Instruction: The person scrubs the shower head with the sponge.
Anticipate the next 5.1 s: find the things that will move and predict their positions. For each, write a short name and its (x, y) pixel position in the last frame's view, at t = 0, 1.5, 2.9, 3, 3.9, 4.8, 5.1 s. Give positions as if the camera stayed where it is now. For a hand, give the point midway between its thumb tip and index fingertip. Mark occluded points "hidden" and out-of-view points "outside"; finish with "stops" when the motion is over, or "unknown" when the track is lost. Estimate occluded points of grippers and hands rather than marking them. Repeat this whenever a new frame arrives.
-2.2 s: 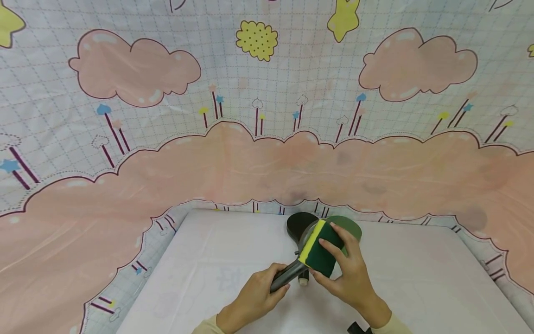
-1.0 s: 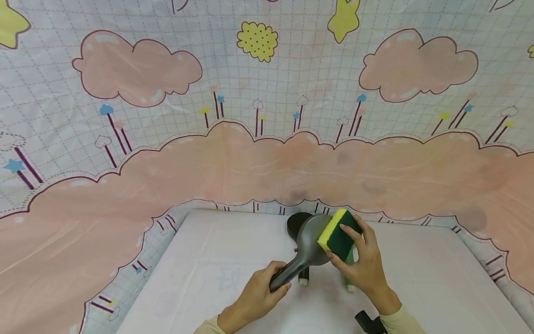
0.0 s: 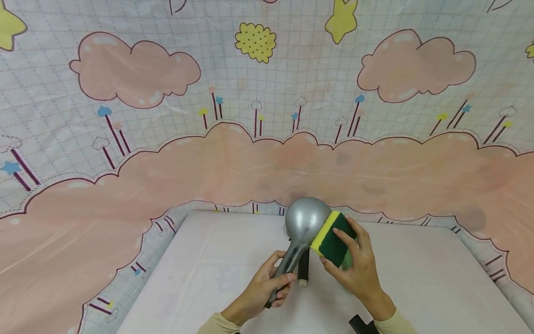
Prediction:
yellow and green sponge: (334, 238) (338, 233) (322, 247) (324, 245) (322, 246) (322, 248) (327, 246)
left hand: (288, 267) (289, 256) (290, 256) (291, 258) (292, 262) (293, 264) (290, 266)
right hand: (323, 243) (328, 238) (311, 254) (313, 252) (311, 255) (312, 257) (316, 255)

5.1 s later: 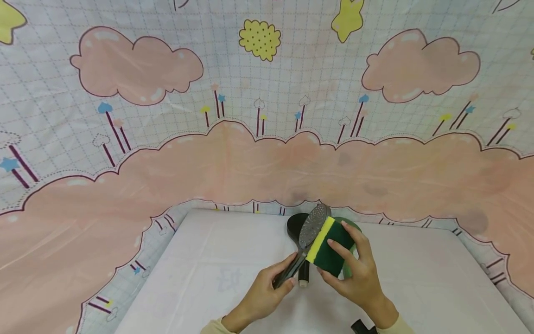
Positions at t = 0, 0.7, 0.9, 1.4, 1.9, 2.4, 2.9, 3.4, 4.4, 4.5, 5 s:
gray shower head: (305, 242) (307, 247) (308, 251) (302, 246) (298, 241) (297, 241) (298, 248) (297, 245) (303, 255) stops
yellow and green sponge: (330, 246) (341, 243) (344, 243) (343, 245) (337, 246) (340, 244) (345, 244) (344, 246) (344, 239) (342, 238) (330, 234)
left hand: (292, 266) (286, 272) (286, 274) (280, 268) (281, 268) (277, 266) (275, 271) (274, 269) (278, 276) stops
right hand: (319, 255) (331, 250) (336, 251) (333, 253) (329, 254) (332, 249) (340, 246) (339, 246) (337, 238) (334, 238) (321, 239)

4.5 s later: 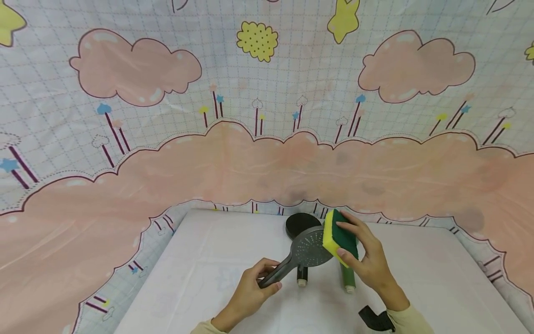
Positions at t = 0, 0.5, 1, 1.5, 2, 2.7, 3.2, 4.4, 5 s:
gray shower head: (301, 253) (299, 251) (293, 256) (291, 255) (292, 253) (302, 243) (299, 239) (293, 237) (294, 237)
yellow and green sponge: (340, 237) (328, 233) (318, 230) (312, 231) (315, 231) (334, 226) (333, 231) (322, 241) (333, 236)
left hand: (276, 274) (278, 272) (283, 268) (283, 267) (285, 265) (282, 268) (281, 265) stops
right hand: (332, 237) (319, 238) (306, 238) (300, 240) (305, 240) (325, 233) (324, 239) (313, 248) (323, 242)

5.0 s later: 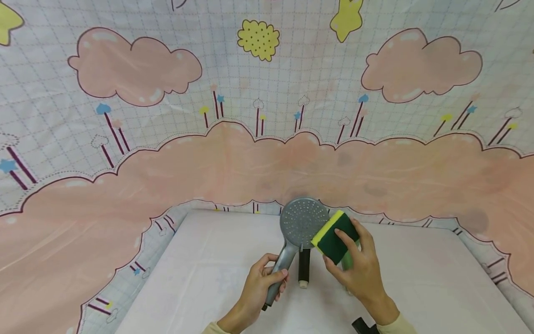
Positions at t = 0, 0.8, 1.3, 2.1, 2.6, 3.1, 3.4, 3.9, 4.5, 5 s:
gray shower head: (295, 238) (296, 240) (299, 242) (297, 243) (296, 239) (297, 238) (295, 237) (297, 229) stops
yellow and green sponge: (335, 238) (327, 243) (335, 235) (322, 238) (314, 244) (318, 238) (315, 242) (308, 250) (301, 264) (301, 263)
left hand: (282, 266) (282, 266) (284, 267) (282, 262) (283, 262) (283, 260) (282, 257) (282, 253) stops
right hand: (325, 244) (318, 249) (325, 240) (312, 246) (304, 252) (309, 246) (305, 249) (298, 259) (290, 274) (290, 272)

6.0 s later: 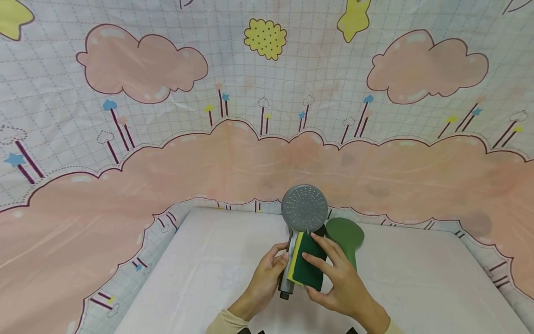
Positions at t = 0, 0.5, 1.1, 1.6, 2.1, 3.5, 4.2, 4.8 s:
gray shower head: (300, 225) (292, 225) (289, 225) (289, 222) (295, 221) stops
left hand: (286, 249) (284, 246) (284, 244) (283, 239) (284, 241) (288, 239) stops
right hand: (297, 271) (289, 280) (292, 273) (292, 279) (296, 268) (298, 266) (293, 279) (299, 270)

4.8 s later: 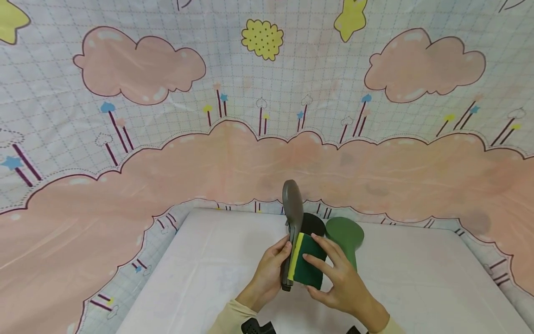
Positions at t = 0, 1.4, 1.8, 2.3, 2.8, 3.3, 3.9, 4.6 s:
gray shower head: (294, 224) (290, 222) (295, 224) (289, 224) (293, 226) (300, 231) (302, 236) (304, 237)
yellow and green sponge: (307, 261) (306, 265) (311, 255) (305, 271) (306, 268) (315, 256) (327, 244) (331, 240)
left hand: (288, 237) (287, 237) (290, 241) (285, 237) (286, 239) (288, 245) (290, 250) (292, 253)
right hand: (297, 270) (296, 274) (300, 265) (294, 283) (296, 279) (306, 265) (318, 252) (320, 246)

